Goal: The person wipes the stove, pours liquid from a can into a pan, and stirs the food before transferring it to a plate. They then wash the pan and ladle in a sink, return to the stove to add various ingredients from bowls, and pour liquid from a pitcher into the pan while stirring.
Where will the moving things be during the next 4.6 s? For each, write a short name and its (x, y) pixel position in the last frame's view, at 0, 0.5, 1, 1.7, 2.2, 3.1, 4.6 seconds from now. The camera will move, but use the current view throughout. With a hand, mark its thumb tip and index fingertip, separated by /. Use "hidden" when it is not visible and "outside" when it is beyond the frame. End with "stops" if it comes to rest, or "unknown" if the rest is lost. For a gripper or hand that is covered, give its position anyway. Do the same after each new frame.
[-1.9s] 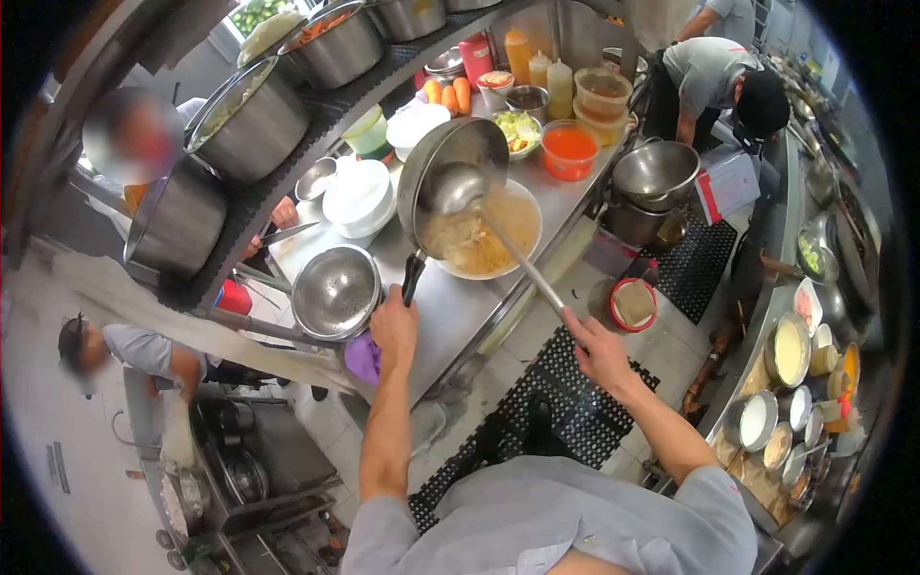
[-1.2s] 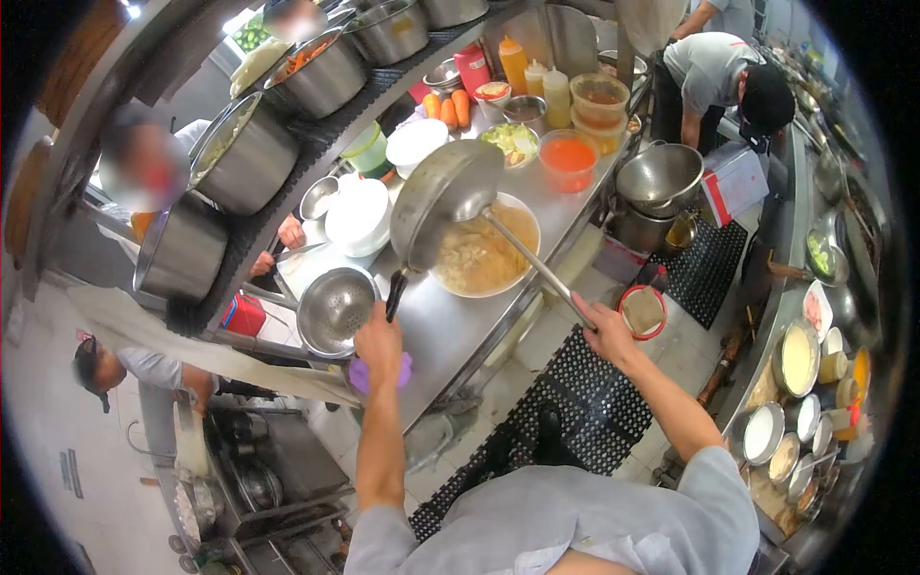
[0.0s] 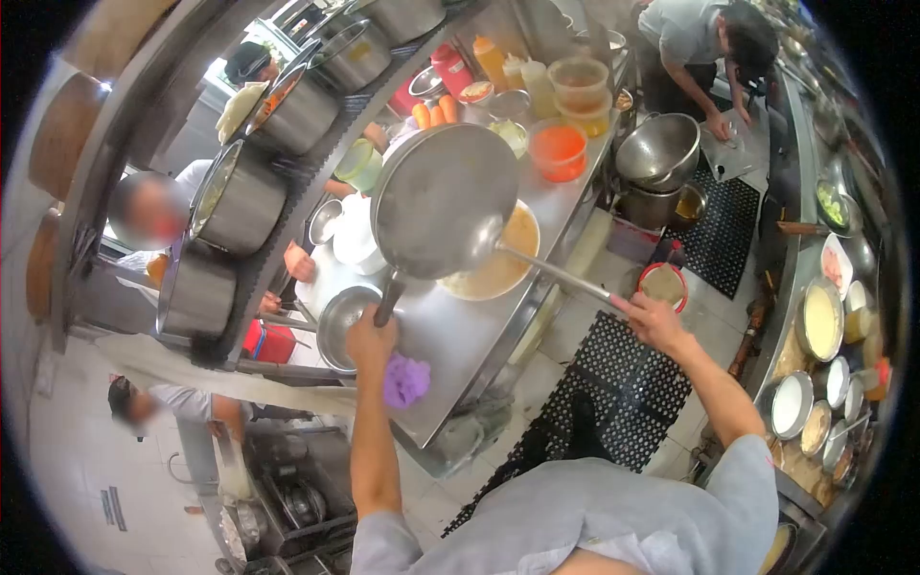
black-handled wok pan: (444, 201) (441, 186) (425, 193) (444, 205) (455, 183) (440, 177) (325, 303)
long steel ladle: (535, 263) (490, 269) (528, 271) (506, 196) (521, 270) (534, 254) (557, 281)
left hand: (390, 317)/(383, 312) (398, 316)/(390, 314) (370, 313)/(362, 311) (368, 315)/(364, 308) (385, 305)/(372, 292) (367, 296)/(356, 290) (305, 449)/(296, 450)
right hand: (632, 319)/(611, 299) (585, 343)/(570, 309) (631, 326)/(610, 296) (604, 273)/(587, 242) (597, 358)/(593, 318) (615, 343)/(610, 309) (611, 386)/(612, 355)

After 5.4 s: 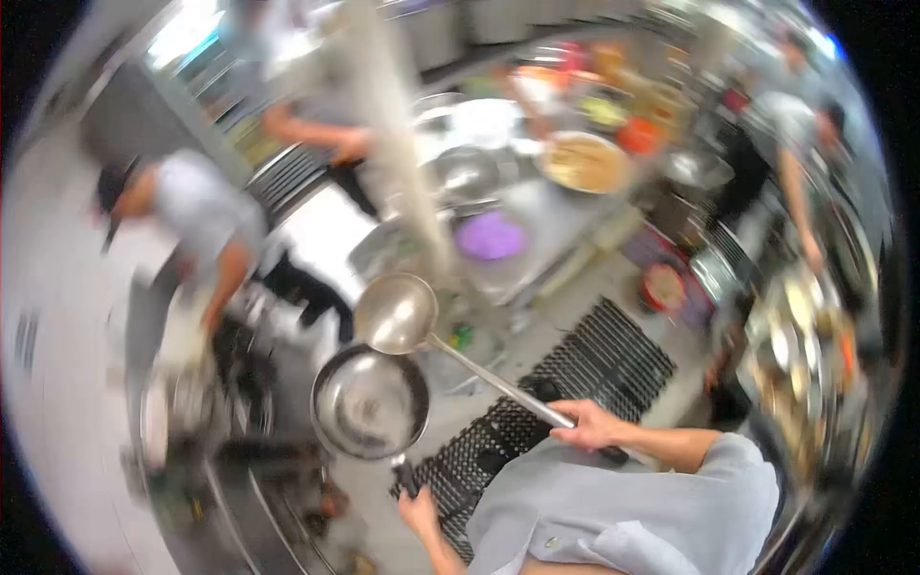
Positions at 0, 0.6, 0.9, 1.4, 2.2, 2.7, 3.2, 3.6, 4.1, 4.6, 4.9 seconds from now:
black-handled wok pan: (369, 402) (633, 342) (689, 297) (704, 255) (696, 263) (659, 270) (647, 263) (657, 262) (664, 270) (672, 273) (549, 318)
long steel ladle: (467, 365) (690, 371) (668, 334) (687, 278) (675, 293) (638, 297) (630, 293) (632, 289) (646, 295) (662, 315) (557, 390)
mesh strainer with handle: hidden hidden hidden hidden (870, 325) (662, 132) (605, 98) (698, 124) hidden hidden hidden
left hand: (424, 489)/(421, 492) (591, 412)/(577, 415) (629, 360)/(621, 349) (662, 301)/(665, 319) (665, 317)/(641, 312) (618, 322)/(600, 315) (609, 320)/(592, 311) (616, 319)/(597, 312) (621, 327)/(604, 324) (658, 372)/(637, 374) (553, 449)/(531, 452)
right hand: (553, 436)/(542, 411) (657, 436)/(658, 427) (647, 367)/(642, 365) unknown

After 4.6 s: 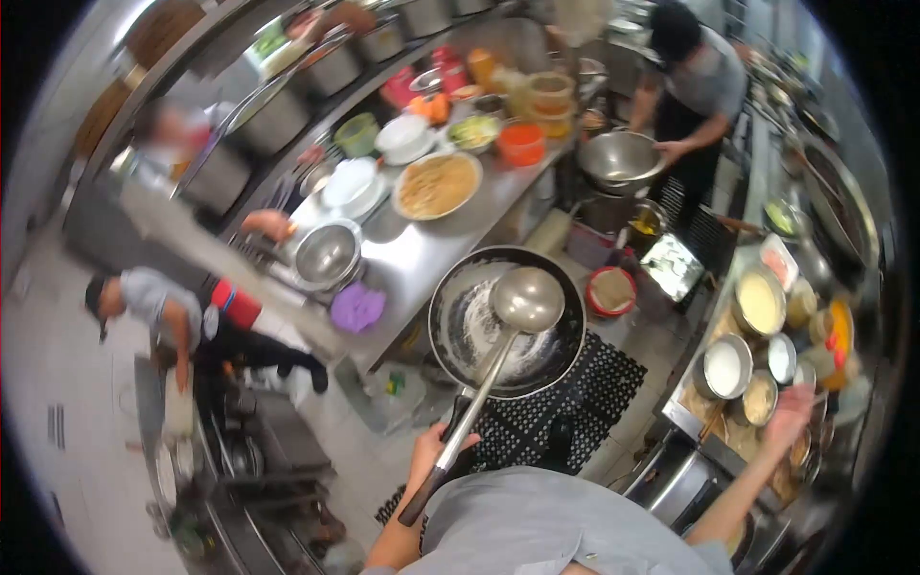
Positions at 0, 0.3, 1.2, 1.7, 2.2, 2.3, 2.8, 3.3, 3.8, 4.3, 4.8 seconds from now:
black-handled wok pan: (506, 323) (367, 379) outside outside outside outside outside outside outside stops
long steel ladle: (492, 374) (369, 451) outside outside outside outside (206, 570) (198, 562) outside outside outside
left hand: (476, 438)/(460, 437) (369, 499)/(365, 497) outside outside outside outside outside outside outside outside outside
right hand: (802, 404)/(799, 390) (410, 529)/(410, 530) (236, 569)/(230, 565) (214, 552)/(206, 561) (210, 559)/(213, 561) (205, 556)/(208, 559) (211, 554)/(209, 554) (203, 545)/(202, 544) (198, 561)/(200, 562) (200, 560)/(206, 570) (232, 561)/(225, 566)

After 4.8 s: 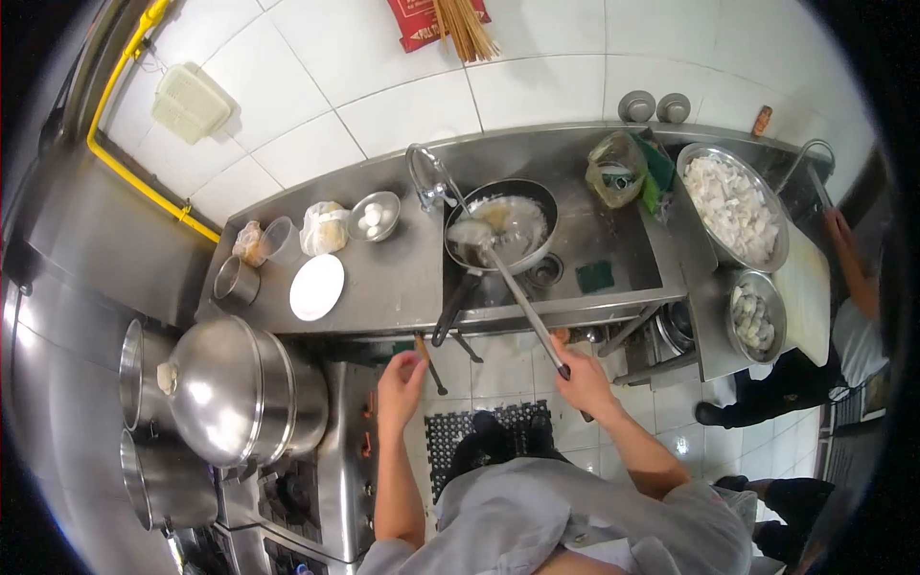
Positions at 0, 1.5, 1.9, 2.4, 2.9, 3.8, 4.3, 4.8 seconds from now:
long steel ladle: (510, 283) (518, 245) (523, 268) (539, 253) (547, 230) (520, 265) (529, 363) (395, 523)
green scouring pad: (594, 276) (497, 203) (491, 212) (509, 214) (504, 207) (466, 247) hidden hidden
left hand: (425, 362)/(417, 356) (493, 212)/(491, 202) (492, 206)/(487, 189) (504, 205)/(500, 207) (502, 198)/(514, 188) (463, 213)/(466, 212) (429, 536)/(432, 535) outside
right hand: (559, 375)/(555, 336) (546, 323)/(548, 303) (557, 333)/(552, 322) (563, 345)/(568, 310) (600, 323)/(591, 280) (566, 352)/(566, 320) (576, 423)/(575, 409) (457, 544)/(453, 541)

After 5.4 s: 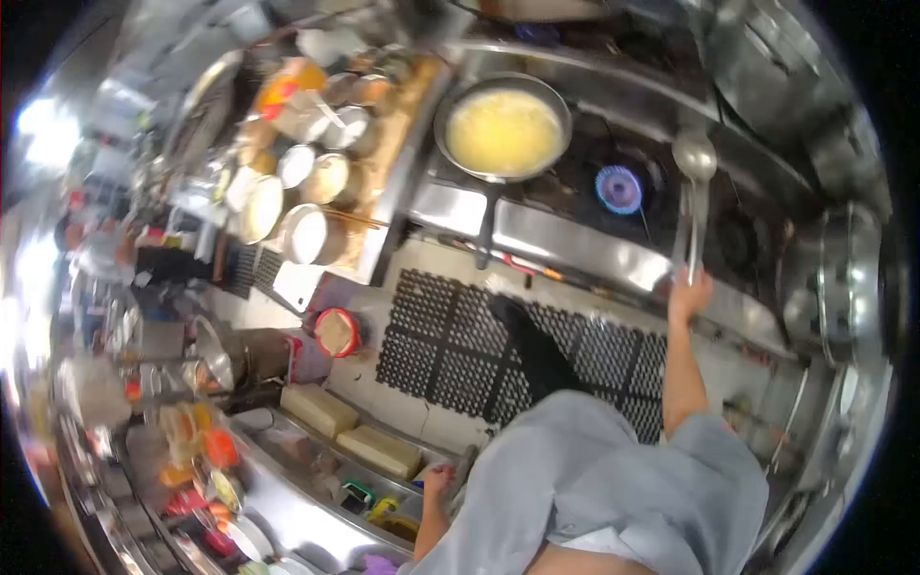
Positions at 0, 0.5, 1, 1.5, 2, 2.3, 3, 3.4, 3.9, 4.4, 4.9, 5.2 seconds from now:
long steel ladle: (696, 216) (697, 221) (697, 221) (697, 221) (693, 214) (716, 237) (585, 175) (479, 174) (510, 183) (516, 183) (513, 182) (492, 185)
squeeze bottle of dark brown sauce: hidden (257, 161) (257, 161) (257, 161) (257, 161) (257, 161) (178, 139) (362, 148) (419, 143) (391, 133) (191, 154) (208, 149)
left hand: (451, 462)/(451, 464) (397, 385)/(401, 389) (382, 411)/(385, 416) (370, 371)/(372, 375) (251, 255)/(255, 258) (261, 168)/(240, 165) (181, 133)/(171, 129) (375, 150)/(366, 118) (421, 161)/(411, 130) (405, 140)/(391, 111) (198, 145)/(187, 138) (216, 142)/(198, 148)
right hand: (682, 269)/(693, 268) (558, 274)/(556, 275) (562, 275)/(556, 273) (639, 348)/(628, 342) (674, 286)/(669, 292) (661, 293)/(668, 287) (478, 281)/(510, 257) (461, 265)/(470, 238) (506, 264)/(507, 240) (499, 254)/(510, 228) (470, 245)/(476, 237) (446, 218)/(445, 215)

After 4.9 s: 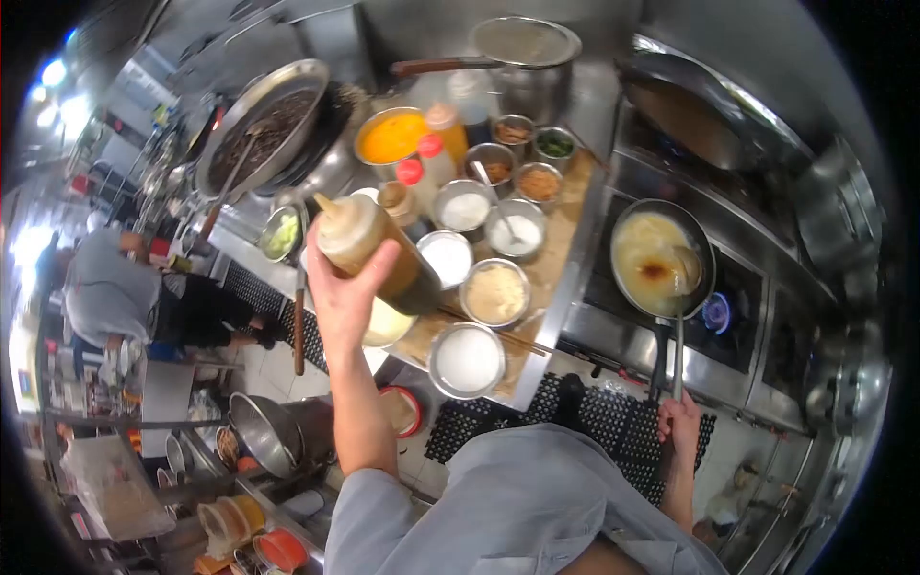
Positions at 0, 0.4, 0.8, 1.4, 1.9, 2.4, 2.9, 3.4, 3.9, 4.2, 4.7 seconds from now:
long steel ladle: (680, 328) (677, 336) (726, 324) (669, 296) (685, 335) (742, 332) (704, 313) (693, 325) (689, 331) (694, 327) (681, 347)
squeeze bottle of dark brown sauce: (375, 254) (320, 209) (369, 225) (381, 231) (381, 231) (375, 230) (302, 222) (614, 275) (641, 276) (508, 264) (330, 217)
left hand: (397, 244)/(344, 207) (337, 202)/(293, 198) (386, 224)/(347, 209) (380, 289)/(350, 274) (370, 267)/(341, 249) (389, 247)/(369, 224) (302, 215)/(284, 211) (607, 298)/(591, 248) (643, 296)/(623, 248) (533, 275)/(484, 222) (353, 216)/(325, 203)
right hand: (671, 399)/(670, 389) (681, 390)/(674, 383) (698, 403)/(708, 379) (687, 366)/(688, 344) (714, 400)/(707, 389) (725, 412)/(733, 382) (673, 404)/(697, 383) (702, 414)/(707, 384) (696, 405)/(707, 379) (682, 404)/(694, 382) (686, 400)/(684, 400)

